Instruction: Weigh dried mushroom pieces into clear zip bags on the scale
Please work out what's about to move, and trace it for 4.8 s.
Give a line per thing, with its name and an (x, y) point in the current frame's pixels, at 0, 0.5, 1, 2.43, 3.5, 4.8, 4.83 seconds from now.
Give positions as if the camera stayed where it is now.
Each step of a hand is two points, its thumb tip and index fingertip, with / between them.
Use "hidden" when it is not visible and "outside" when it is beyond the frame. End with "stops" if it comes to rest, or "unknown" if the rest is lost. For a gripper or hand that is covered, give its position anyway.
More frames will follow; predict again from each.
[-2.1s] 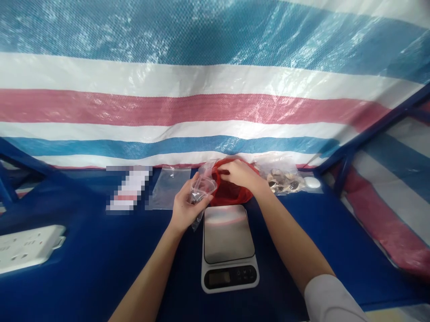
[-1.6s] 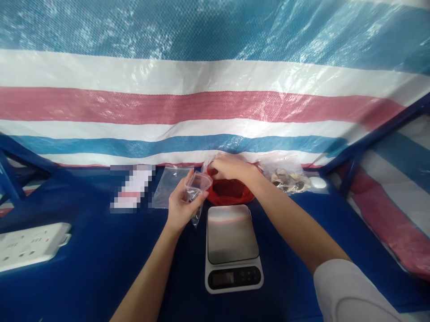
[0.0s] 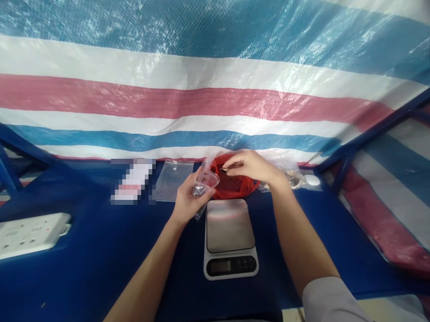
dried mushroom pieces: (224, 170) (222, 176) (220, 182) hidden hidden hidden hidden
left hand: (214, 191)/(206, 169) (221, 195)/(216, 173) (220, 195)/(214, 172) (207, 186)/(197, 165) (221, 196)/(213, 171) (220, 196)/(215, 175) (220, 196)/(215, 176)

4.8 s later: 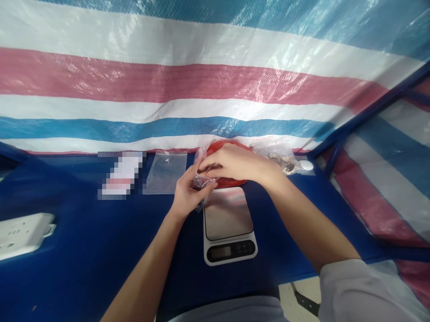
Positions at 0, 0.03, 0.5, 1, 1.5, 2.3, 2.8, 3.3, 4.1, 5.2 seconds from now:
clear zip bag with mushroom pieces: (202, 184) (202, 184) (201, 180) (199, 190) (201, 197) (235, 203) (232, 201) (231, 197) stops
left hand: (216, 184)/(209, 164) (216, 185)/(209, 165) (214, 182)/(203, 158) (199, 169)/(201, 159) (208, 172)/(208, 175) (220, 212)/(218, 190) (217, 207)/(217, 190) (198, 201)/(196, 185) stops
right hand: (208, 174)/(202, 180) (208, 174)/(202, 181) (212, 175)/(209, 178) (213, 177)/(215, 183) (215, 189)/(215, 188) (260, 201)/(255, 195) (258, 202)/(253, 195) (261, 198)/(257, 191) (257, 198)/(254, 185) (260, 197)/(256, 187)

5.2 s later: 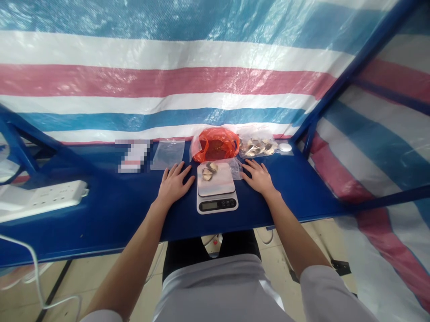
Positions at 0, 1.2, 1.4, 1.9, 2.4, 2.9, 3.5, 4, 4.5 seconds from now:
left hand: (192, 176)/(190, 166) (217, 154)/(218, 149) (218, 149)/(218, 150) (213, 148)/(214, 151) (210, 148)/(210, 152) (207, 149)/(206, 153) (206, 151)/(205, 155) (210, 153)/(208, 155) (211, 154)/(210, 155)
right hand: (242, 171)/(240, 164) (226, 154)/(221, 151) (225, 151)/(221, 147) (228, 146)/(227, 146) (225, 148)/(224, 151) (227, 148)/(225, 150) (225, 150)/(224, 153) stops

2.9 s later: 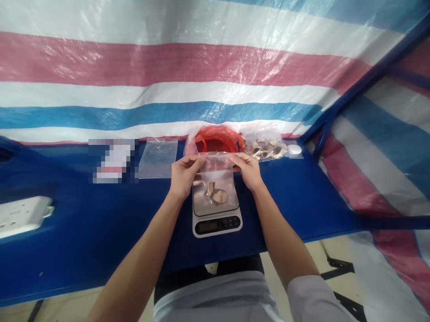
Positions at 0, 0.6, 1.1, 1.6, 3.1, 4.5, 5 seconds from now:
left hand: (205, 158)/(204, 161) (204, 160)/(202, 164) (208, 163)/(207, 164) (210, 164)/(208, 164) (215, 168)/(214, 166) (212, 168)/(212, 167) (211, 166)/(210, 168)
right hand: (230, 156)/(227, 156) (227, 157)/(225, 159) (227, 159)/(226, 161) (225, 160)/(225, 163) (219, 165)/(220, 165) stops

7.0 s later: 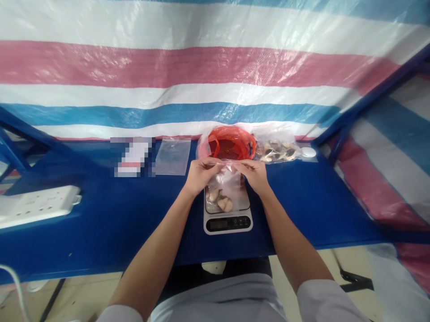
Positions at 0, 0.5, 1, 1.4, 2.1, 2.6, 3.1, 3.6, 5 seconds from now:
clear zip bag with mushroom pieces: (225, 187) (226, 182) (262, 153) (279, 135) (274, 140) (274, 143) (278, 146) stops
left hand: (226, 166)/(224, 164) (219, 155)/(219, 161) (258, 128)/(252, 134) (277, 145)/(281, 138) (274, 149)/(277, 142) (272, 150)/(273, 144) (221, 163)/(223, 155) (197, 183)/(196, 169) (212, 168)/(217, 159)
right hand: (234, 164)/(232, 170) (239, 158)/(234, 162) (271, 154)/(267, 155) (287, 129)/(284, 131) (278, 139)/(274, 132) (281, 140)/(275, 134) (260, 173)/(253, 170) (249, 180)/(246, 171) (251, 167)/(243, 160)

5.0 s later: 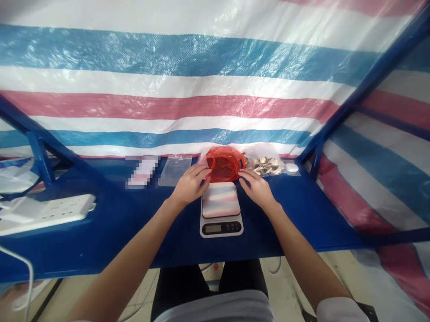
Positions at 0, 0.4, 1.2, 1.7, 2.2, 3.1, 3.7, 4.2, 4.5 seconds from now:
empty clear zip bag: (203, 157) (203, 157) (203, 157) (203, 157) (202, 155) (201, 151) (197, 152) (201, 161) (204, 175)
left hand: (209, 178)/(213, 172) (221, 164)/(221, 169) (201, 171)/(202, 172) (199, 173)/(197, 175) (202, 172)/(206, 170) (196, 161)/(198, 156) (188, 149)/(194, 150) (184, 145)/(189, 149) (190, 164)/(189, 158)
right hand: (242, 178)/(235, 173) (232, 166)/(226, 168) (231, 165)/(226, 164) (234, 168)/(236, 168) (231, 169)/(227, 168) (208, 150)/(204, 148) (209, 144)/(204, 143) (212, 152)/(211, 151) (216, 166)/(216, 167)

